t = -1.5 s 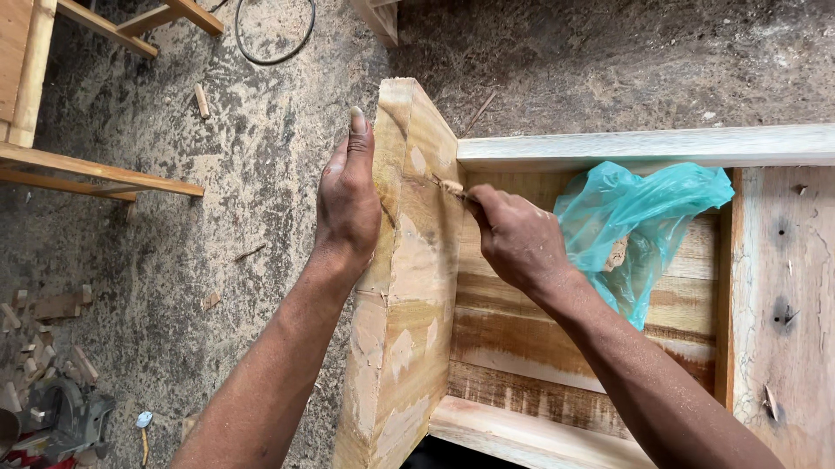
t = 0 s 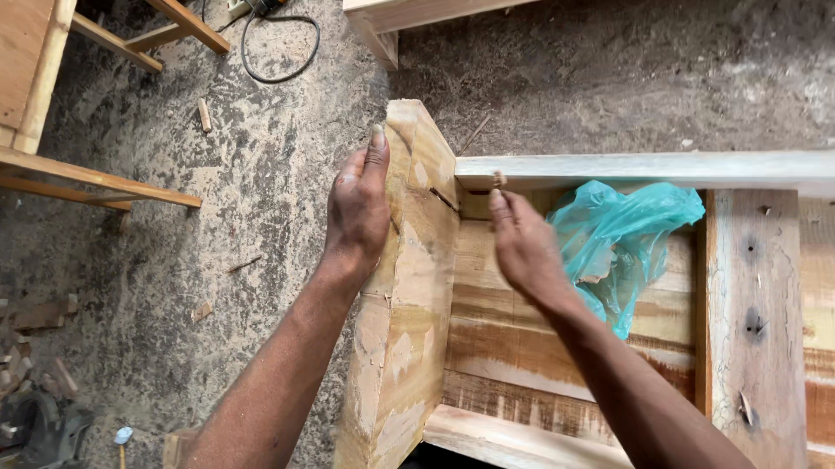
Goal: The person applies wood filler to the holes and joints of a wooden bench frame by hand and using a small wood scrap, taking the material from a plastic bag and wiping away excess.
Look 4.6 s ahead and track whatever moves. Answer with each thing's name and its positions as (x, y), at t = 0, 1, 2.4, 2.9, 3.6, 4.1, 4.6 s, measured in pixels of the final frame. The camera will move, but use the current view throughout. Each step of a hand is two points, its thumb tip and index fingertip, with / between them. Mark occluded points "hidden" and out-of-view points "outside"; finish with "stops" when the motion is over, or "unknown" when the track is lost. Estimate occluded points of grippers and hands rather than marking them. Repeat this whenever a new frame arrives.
wood-handled putty knife: (500, 190) (480, 197) (496, 231) (439, 207) (451, 213) (438, 221) (497, 201)
left hand: (374, 132)/(389, 157) (341, 120)/(379, 144) (373, 134)/(406, 171) (374, 129)/(379, 153) (385, 136)/(403, 167) (405, 124)/(412, 149) (376, 138)/(397, 171)
right hand: (491, 196)/(488, 202) (483, 209)/(488, 209) (480, 210)/(485, 196) (434, 241)/(431, 204) (454, 229)/(436, 200) (439, 244)/(432, 213) (471, 203)/(486, 179)

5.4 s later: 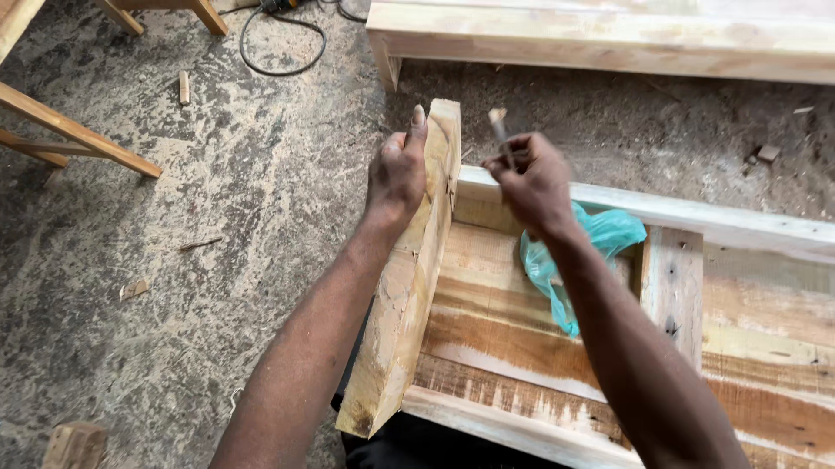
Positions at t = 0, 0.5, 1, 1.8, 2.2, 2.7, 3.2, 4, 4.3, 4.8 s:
wood-handled putty knife: (506, 150) (574, 137) (602, 297) (576, 293) (626, 339) (472, 203) (462, 225) (452, 236) (492, 222) (509, 252)
teal plastic bag of wood filler: (574, 261) (574, 261) (574, 261) (574, 261) (574, 261) (574, 261) (574, 261) (574, 261) (574, 261) (626, 298)
left hand: (421, 111)/(430, 148) (438, 120)/(429, 141) (456, 138)/(432, 121) (438, 120)/(426, 135) (422, 125)/(416, 153) (465, 127)/(454, 148) (467, 122)/(435, 136) (458, 127)/(447, 143) (444, 132)/(443, 158) (439, 128)/(439, 160)
right hand: (491, 167)/(502, 147) (559, 155)/(577, 137) (601, 307)/(610, 312) (603, 312)/(568, 299) (618, 319)/(590, 304) (473, 211)/(469, 188) (458, 232)/(453, 206) (451, 249)/(446, 218) (498, 244)/(484, 214) (512, 265)/(493, 234)

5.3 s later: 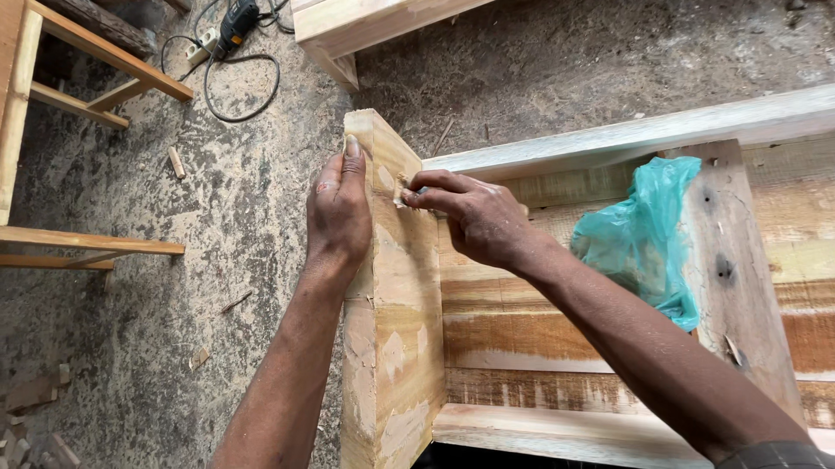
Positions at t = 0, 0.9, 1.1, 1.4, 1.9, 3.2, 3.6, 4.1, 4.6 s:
wood-handled putty knife: (420, 197) (431, 217) (438, 229) (448, 222) (440, 223) (441, 234) (491, 223) (477, 207) (474, 219)
right hand: (453, 206)/(417, 208) (435, 248)/(427, 215) (455, 254)/(432, 226) (452, 243)/(429, 207) (449, 246)/(436, 217) (445, 240)/(440, 224) (476, 213)/(469, 209) (450, 200)/(438, 198) (461, 210)/(449, 200)

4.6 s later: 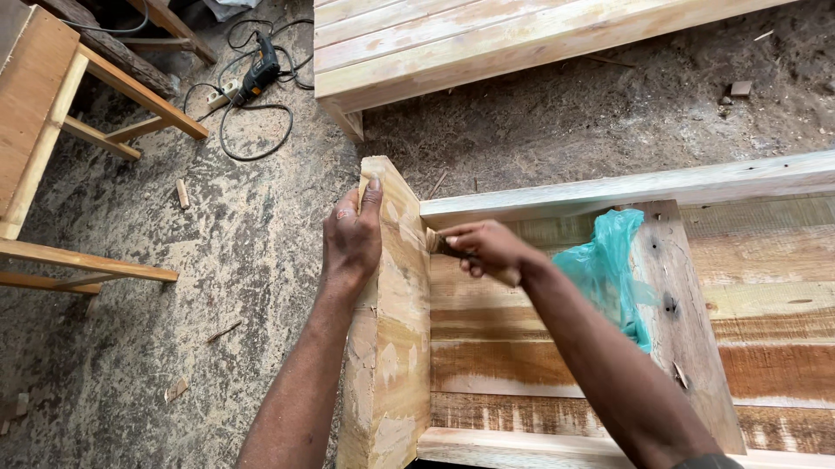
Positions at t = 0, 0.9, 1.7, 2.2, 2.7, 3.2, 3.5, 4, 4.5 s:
wood-handled putty knife: (463, 253) (469, 250) (463, 232) (424, 255) (425, 236) (452, 260) (476, 294) (461, 260) (579, 280)
teal plastic bag of wood filler: (608, 271) (608, 271) (608, 271) (608, 271) (608, 271) (608, 271) (608, 271) (608, 271) (582, 273)
left hand: (374, 181)/(381, 208) (370, 179)/(379, 203) (372, 180)/(385, 207) (372, 172)/(386, 202) (376, 180)/(383, 208) (376, 175)/(390, 204) (367, 186)/(380, 214) (382, 168)/(401, 201) (360, 183)/(376, 220)
right hand: (452, 243)/(442, 235) (452, 243)/(451, 247) (436, 221)/(424, 220) (415, 242)/(407, 229) (425, 245)/(415, 241) (450, 261)/(440, 250) (482, 297)/(470, 288) (462, 272)/(457, 253) (588, 319)/(602, 292)

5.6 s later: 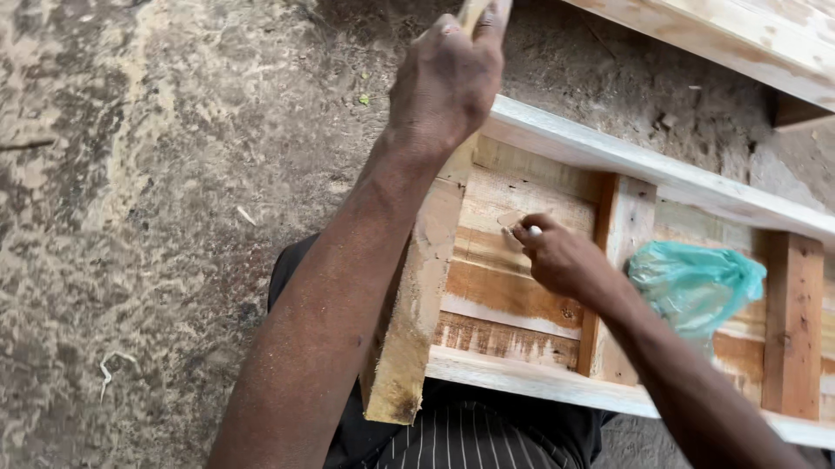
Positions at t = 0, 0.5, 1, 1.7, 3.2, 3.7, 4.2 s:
wood-handled putty knife: (522, 237) (542, 238) (539, 249) (513, 207) (577, 227) (594, 337) (594, 307)
left hand: (487, 4)/(486, 48) (506, 3)/(480, 55) (504, 9)/(480, 52) (497, 5)/(493, 65) (496, 24)/(468, 70) (487, 60)/(486, 88) (446, 88)/(459, 109)
right hand: (525, 248)/(510, 235) (544, 241)/(536, 226) (537, 259)/(531, 254) (507, 207)/(497, 219) (572, 234)/(565, 226) (589, 339)/(584, 323) (600, 306)/(601, 310)

